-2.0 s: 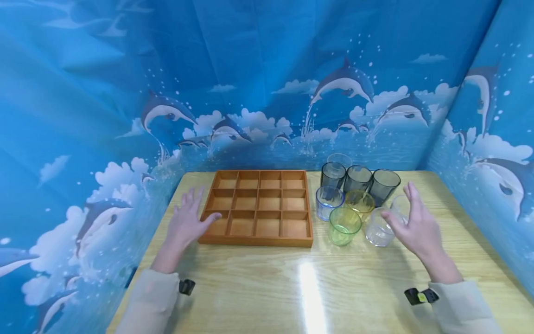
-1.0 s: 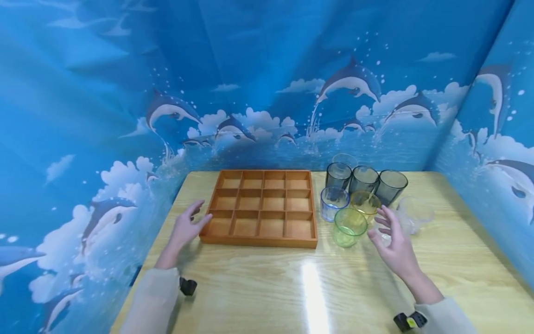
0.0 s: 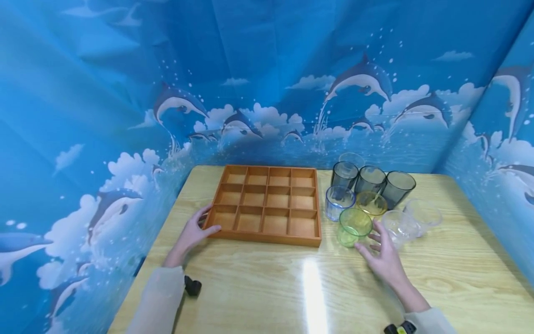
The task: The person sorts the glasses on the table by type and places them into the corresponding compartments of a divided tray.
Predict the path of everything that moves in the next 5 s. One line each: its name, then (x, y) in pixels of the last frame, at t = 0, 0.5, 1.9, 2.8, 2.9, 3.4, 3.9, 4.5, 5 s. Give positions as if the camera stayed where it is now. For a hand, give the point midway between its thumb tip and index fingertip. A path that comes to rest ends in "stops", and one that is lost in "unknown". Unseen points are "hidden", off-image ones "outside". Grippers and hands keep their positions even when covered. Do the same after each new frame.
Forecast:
green glass: (354, 227) (354, 227) (352, 227) (346, 228) (345, 227) (339, 217) (324, 201) (310, 185) (304, 176)
right hand: (365, 233) (364, 232) (357, 227) (352, 227) (351, 227) (344, 218) (330, 202) (314, 181) (308, 169)

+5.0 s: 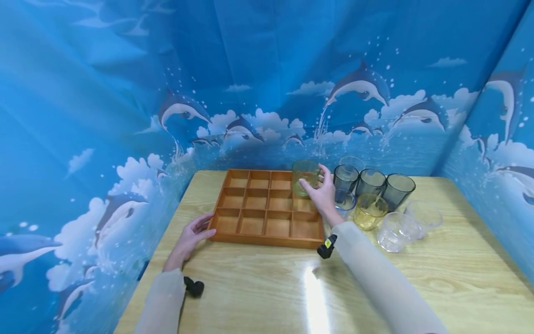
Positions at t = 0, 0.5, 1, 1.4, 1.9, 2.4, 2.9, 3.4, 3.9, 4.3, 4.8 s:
right hand: (310, 172) (307, 165) (307, 167) (305, 173) (305, 174) (307, 172) (313, 174) (323, 180) (339, 195) (344, 205) (345, 211)

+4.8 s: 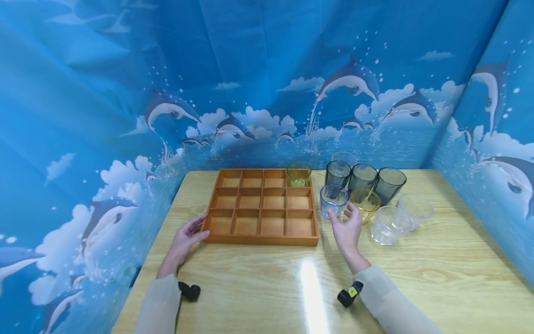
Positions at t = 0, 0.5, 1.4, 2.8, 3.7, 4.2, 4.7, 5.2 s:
blue glass: (332, 201) (334, 201) (329, 197) (326, 190) (312, 183) (299, 182) (285, 178) (277, 173)
right hand: (338, 208) (336, 206) (330, 197) (326, 188) (312, 184) (298, 182) (283, 176) (275, 169)

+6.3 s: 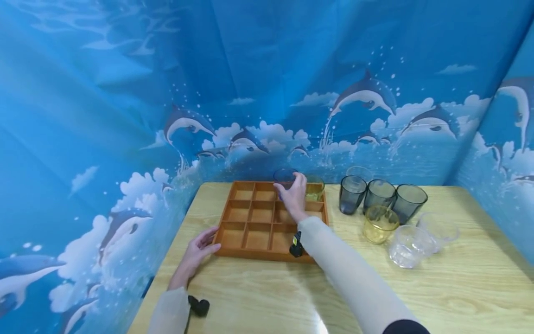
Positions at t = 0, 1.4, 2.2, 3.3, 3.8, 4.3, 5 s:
right hand: (283, 178) (284, 187) (289, 195) (313, 208) (330, 216) (356, 225) (371, 232)

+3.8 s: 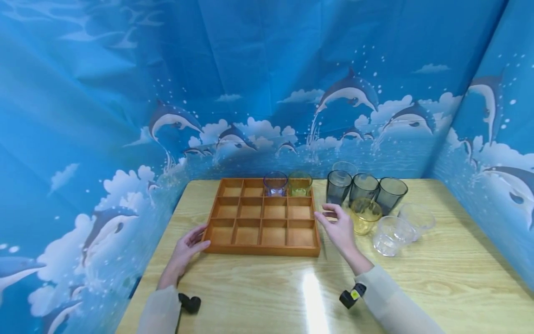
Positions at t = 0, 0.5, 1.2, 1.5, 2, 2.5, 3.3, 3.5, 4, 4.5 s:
yellow glass: (364, 216) (364, 216) (363, 216) (359, 215) (354, 209) (354, 206) (340, 202) (331, 199) (301, 196) (278, 193)
right hand: (318, 210) (343, 217) (356, 224) (357, 222) (356, 211) (353, 206) (338, 200) (330, 199) (302, 195) (277, 191)

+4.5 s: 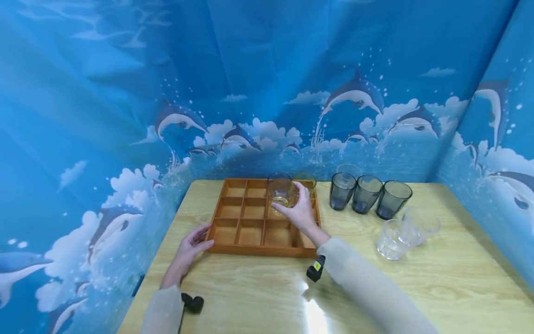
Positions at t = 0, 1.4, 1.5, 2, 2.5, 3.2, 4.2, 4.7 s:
yellow glass: (283, 194) (256, 182) (256, 182) (254, 178) (256, 184) stops
right hand: (282, 192) (256, 179) (256, 179) (254, 175) (253, 178) (256, 182) (273, 196) (284, 201)

